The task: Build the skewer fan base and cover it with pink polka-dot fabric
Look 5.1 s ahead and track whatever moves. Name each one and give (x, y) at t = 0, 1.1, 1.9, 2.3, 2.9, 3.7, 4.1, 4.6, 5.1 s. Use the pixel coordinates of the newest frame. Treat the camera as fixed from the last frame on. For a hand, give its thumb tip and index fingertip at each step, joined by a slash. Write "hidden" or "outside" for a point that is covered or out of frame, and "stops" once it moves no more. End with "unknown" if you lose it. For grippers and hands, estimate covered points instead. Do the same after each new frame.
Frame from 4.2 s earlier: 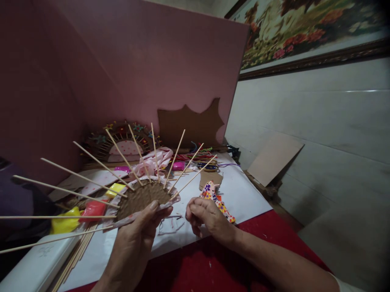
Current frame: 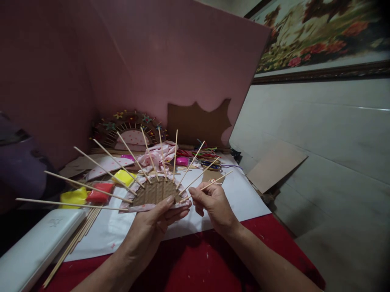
left hand: (175, 198)/(183, 201) (174, 200)/(177, 202) (173, 200)/(174, 202) (173, 196)/(182, 199) (174, 195)/(183, 195) (174, 197)/(184, 199) (173, 196)/(184, 198) (173, 197)/(183, 200) (174, 197)/(185, 197)

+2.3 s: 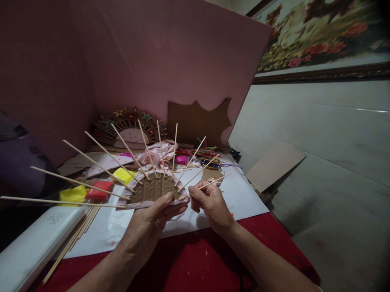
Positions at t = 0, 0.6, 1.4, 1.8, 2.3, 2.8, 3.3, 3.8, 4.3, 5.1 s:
left hand: (173, 194)/(182, 197) (174, 193)/(183, 193) (174, 195)/(184, 196) (173, 194)/(184, 196) (174, 194)/(183, 197) (174, 194)/(185, 195) (169, 191)/(177, 192) (172, 192)/(174, 193) (176, 193)/(184, 195) (174, 195)/(182, 197)
right hand: (191, 187)/(195, 195) (195, 185)/(193, 194) (193, 186)/(195, 196) (192, 188)/(193, 196) (192, 187)/(194, 196) (193, 187)/(193, 196) (184, 199)/(188, 199) (188, 197)/(189, 200) (196, 190)/(196, 192) (194, 190)/(195, 193)

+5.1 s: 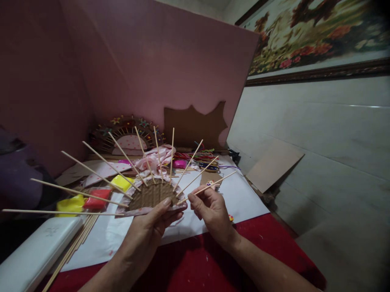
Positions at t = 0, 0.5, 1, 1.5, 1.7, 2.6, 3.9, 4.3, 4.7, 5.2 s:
cardboard fan base with skewers and pink fabric: (153, 196) (152, 196) (152, 196) (152, 196) (152, 196) (153, 198) (173, 192) (173, 193) (170, 196) (158, 206)
left hand: (171, 200)/(179, 202) (170, 200)/(175, 204) (170, 200)/(175, 203) (171, 200)/(178, 203) (172, 200)/(179, 202) (170, 198)/(178, 201) (169, 195)/(170, 197) (176, 200)/(186, 209) (172, 198)/(181, 210) (164, 197)/(169, 194)
right hand: (190, 194)/(192, 198) (188, 196)/(189, 200) (188, 195)/(189, 199) (190, 195)/(192, 198) (192, 194)/(193, 196) (177, 212)/(178, 208) (182, 199)/(186, 213) (183, 198)/(182, 213) (177, 205)/(180, 227) (185, 199)/(184, 203)

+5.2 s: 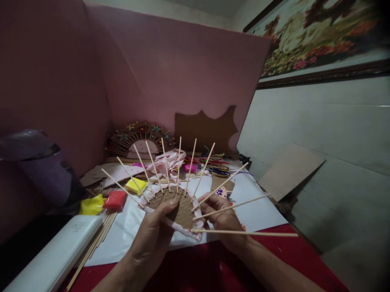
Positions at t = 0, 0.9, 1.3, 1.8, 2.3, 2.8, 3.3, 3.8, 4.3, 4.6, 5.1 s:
cardboard fan base with skewers and pink fabric: (173, 208) (179, 216) (181, 218) (175, 211) (173, 212) (167, 204) (167, 202) stops
left hand: (179, 201)/(183, 197) (188, 210)/(191, 206) (190, 210)/(193, 205) (185, 205)/(187, 200) (181, 203)/(181, 201) (173, 198)/(176, 193) (180, 201)/(181, 197) (187, 205)/(188, 200) (187, 204)/(186, 201) (188, 208)/(189, 203) (189, 210)/(187, 209)
right hand: (199, 204)/(197, 207) (215, 197)/(210, 191) (216, 195)/(214, 201) (212, 197)/(208, 194) (217, 205)/(217, 203) (207, 210)/(205, 200) (208, 198)/(208, 200) (207, 202)/(209, 205) (205, 203)/(208, 205) (204, 202)/(206, 205) (202, 202)/(204, 205)

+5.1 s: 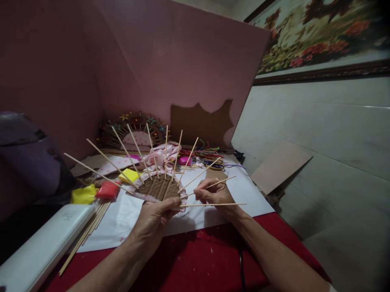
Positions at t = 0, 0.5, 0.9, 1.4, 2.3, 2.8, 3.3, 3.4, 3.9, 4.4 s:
right hand: (195, 191)/(197, 193) (196, 193)/(194, 191) (197, 192)/(193, 190) (192, 201)/(188, 194) (196, 196)/(195, 193) (195, 196)/(195, 194) (194, 194)/(192, 186) (194, 194)/(196, 189) (188, 208)/(187, 217) (182, 219)/(178, 231)

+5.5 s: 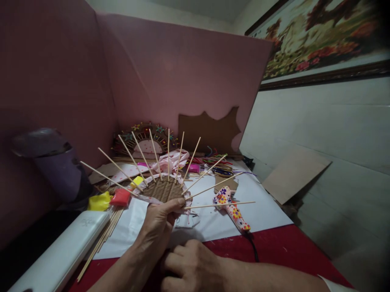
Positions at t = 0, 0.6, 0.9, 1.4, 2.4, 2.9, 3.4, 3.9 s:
cardboard fan base with skewers and pink fabric: (163, 191) (158, 188) (159, 188) (171, 194) (170, 196) (167, 194) (163, 190) (160, 191)
left hand: (186, 200)/(182, 203) (180, 197)/(179, 196) (181, 198)/(181, 196) (192, 203)/(192, 198) (193, 202)/(191, 195) (189, 198)/(190, 195) (185, 195)/(183, 191) (185, 197)/(185, 195)
right hand: outside/(171, 285) (184, 240)/(180, 252) (199, 196)/(194, 193) (213, 185)/(204, 185) (204, 190)/(200, 194) (202, 191)/(197, 189) (201, 196)/(196, 193) (198, 198)/(195, 194)

